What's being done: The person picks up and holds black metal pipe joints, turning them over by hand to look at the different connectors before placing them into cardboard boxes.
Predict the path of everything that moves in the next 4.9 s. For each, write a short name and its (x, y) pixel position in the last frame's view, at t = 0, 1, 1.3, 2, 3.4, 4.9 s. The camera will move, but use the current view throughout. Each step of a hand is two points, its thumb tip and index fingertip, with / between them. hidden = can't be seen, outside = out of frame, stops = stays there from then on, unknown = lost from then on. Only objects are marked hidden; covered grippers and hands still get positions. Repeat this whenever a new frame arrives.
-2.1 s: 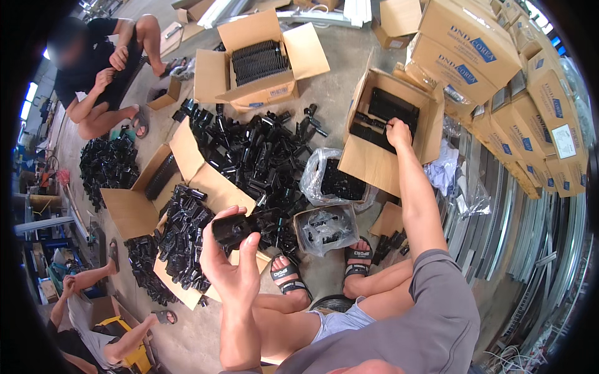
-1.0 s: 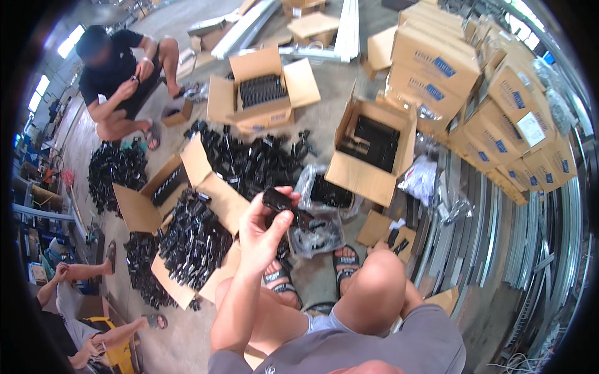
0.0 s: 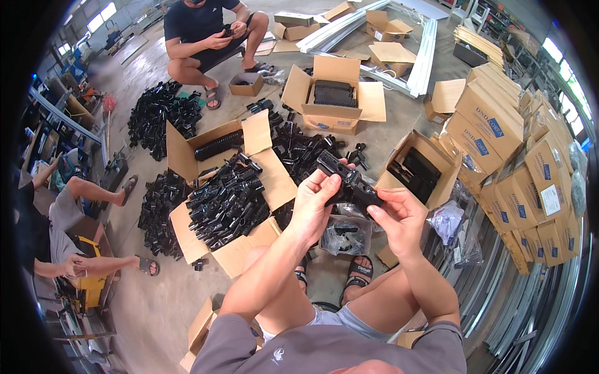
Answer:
black metal pipe joint: (346, 181) (335, 177) (324, 171) (349, 181) (363, 188) (367, 183)
left hand: (336, 174)/(344, 161) (329, 172)/(325, 158) (327, 172)/(323, 158) (354, 185)/(352, 169) (366, 194)/(366, 173) (371, 190)/(368, 177)
right hand: (373, 209)/(379, 195) (388, 186)/(379, 185) (373, 217)/(372, 216) (378, 212)/(380, 211) (376, 187)/(377, 180) (389, 185)/(390, 181)

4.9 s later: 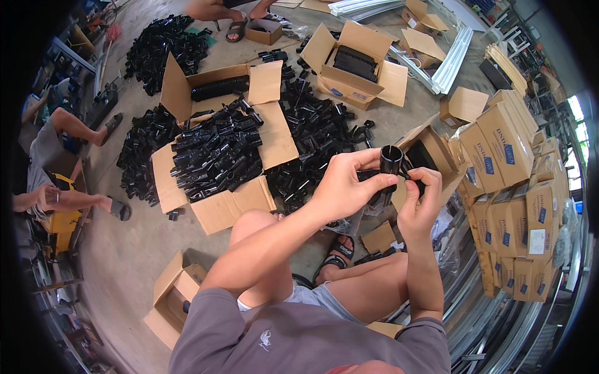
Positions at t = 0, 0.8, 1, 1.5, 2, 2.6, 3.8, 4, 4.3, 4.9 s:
black metal pipe joint: (390, 169) (391, 174) (378, 178) (387, 174) (371, 165) (363, 159) (371, 145) (379, 158) (377, 153) (384, 162)
left hand: (396, 179)/(394, 164) (382, 182)/(386, 159) (381, 189)/(379, 160) (381, 169)/(384, 176) (367, 141)/(376, 152) (356, 142)/(358, 153) (366, 151)/(364, 147) (375, 163)/(368, 149) (374, 162)/(367, 149) (378, 169)/(374, 151)
right hand: (412, 178)/(415, 174) (384, 173)/(384, 172) (385, 169)/(385, 174) (399, 161)/(387, 164) (355, 188)/(358, 190) (331, 205)/(336, 203) (404, 164)/(403, 156) (391, 169)/(392, 161) (385, 168)/(386, 162) (391, 171)/(392, 166)

